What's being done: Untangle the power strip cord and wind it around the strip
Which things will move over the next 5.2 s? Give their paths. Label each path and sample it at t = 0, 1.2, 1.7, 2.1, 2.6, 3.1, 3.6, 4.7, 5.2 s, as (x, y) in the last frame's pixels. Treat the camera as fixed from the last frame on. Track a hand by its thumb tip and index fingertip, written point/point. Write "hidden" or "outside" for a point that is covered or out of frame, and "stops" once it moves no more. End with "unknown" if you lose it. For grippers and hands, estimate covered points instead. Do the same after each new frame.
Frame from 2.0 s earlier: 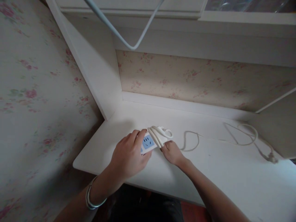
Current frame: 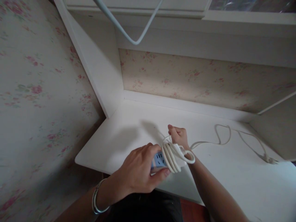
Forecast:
white power strip with blue sockets and cord: (165, 159) (167, 155) (173, 169) (167, 155) (163, 146) (174, 170) (169, 162) (162, 155) (176, 179)
left hand: (166, 170)/(161, 152) (171, 169)/(164, 151) (181, 191)/(166, 163) (162, 166)/(160, 141) (159, 152)/(159, 142) (175, 188)/(170, 164) (169, 173)/(166, 156) (156, 160)/(159, 153) (167, 188)/(173, 171)
right hand: (169, 126)/(173, 138) (160, 135)/(170, 144) (163, 132)/(170, 142) unknown

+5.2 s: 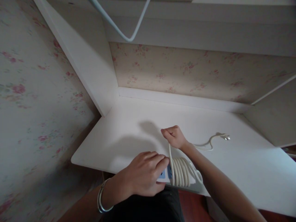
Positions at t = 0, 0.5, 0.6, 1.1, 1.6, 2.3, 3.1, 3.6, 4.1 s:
white power strip with blue sockets and cord: (172, 173) (166, 149) (159, 140) (155, 140) (169, 167) (167, 158) (151, 132) (155, 141) (164, 158)
left hand: (163, 181)/(169, 165) (159, 158)/(160, 142) (157, 148)/(155, 136) (150, 146)/(151, 140) (164, 174)/(167, 161) (162, 168)/(164, 153) (150, 139)/(148, 134) (156, 148)/(155, 141) (161, 165)/(160, 157)

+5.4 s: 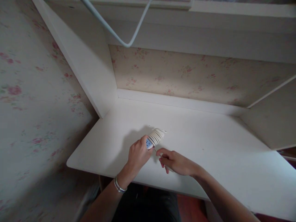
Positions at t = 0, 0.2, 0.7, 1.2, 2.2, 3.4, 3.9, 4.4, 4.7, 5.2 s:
white power strip with blue sockets and cord: (153, 141) (156, 145) (153, 149) (153, 149) (153, 152) (157, 147) (159, 147) (159, 146) (159, 146) (162, 145)
left hand: (151, 147)/(148, 139) (153, 151)/(152, 142) (153, 157)/(153, 150) (151, 157)/(151, 150) (151, 159)/(152, 151) (151, 147)/(153, 144) (154, 149)/(154, 145) (152, 150)/(154, 146) (152, 150)/(155, 146) (155, 149)/(158, 145)
right hand: (161, 159)/(157, 160) (160, 166)/(156, 166) (151, 145)/(152, 143) (150, 143)/(151, 138) (152, 147)/(149, 142) (167, 150)/(163, 147) (154, 161)/(165, 145) (158, 159)/(165, 143) (157, 158)/(165, 143) (160, 157)/(169, 142)

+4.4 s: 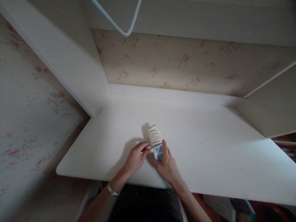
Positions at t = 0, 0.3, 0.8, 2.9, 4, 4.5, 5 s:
white power strip with blue sockets and cord: (157, 144) (157, 145) (160, 144) (212, 119) hidden (215, 119) (214, 119)
left hand: (150, 150)/(151, 145) (150, 150)/(152, 145) (153, 148)/(155, 143) (149, 142)/(151, 140) (148, 139)/(149, 140) (147, 132)/(148, 133) (142, 132)/(143, 132)
right hand: (156, 158)/(163, 140) (156, 158)/(163, 140) (158, 156)/(167, 139) (208, 124)/(218, 118) unknown

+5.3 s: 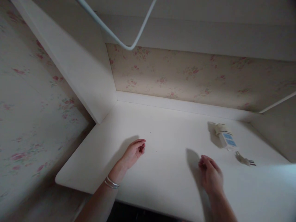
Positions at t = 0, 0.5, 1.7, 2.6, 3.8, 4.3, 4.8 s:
white power strip with blue sockets and cord: (226, 137) (226, 137) (226, 137) (226, 137) (226, 137) (227, 137) (200, 139)
right hand: (205, 157)/(205, 158) (183, 154)/(181, 154) (182, 154)/(180, 155) (182, 154)/(180, 155) (204, 147)/(203, 147) (218, 138)/(233, 137) unknown

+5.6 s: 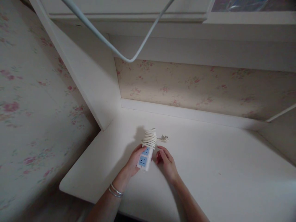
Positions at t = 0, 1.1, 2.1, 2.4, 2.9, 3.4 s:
white power strip with blue sockets and cord: (147, 150) (147, 152) (148, 153) (146, 152) (153, 164) (149, 156)
left hand: (147, 148)/(149, 146) (146, 147)/(148, 149) (147, 149)/(149, 147) (145, 147)/(145, 141) (153, 160)/(156, 151) (147, 151)/(146, 141)
right hand: (161, 150)/(157, 146) (167, 151)/(167, 149) (183, 146)/(179, 141) (159, 167)/(156, 154) (182, 146)/(181, 143) (168, 148)/(165, 142)

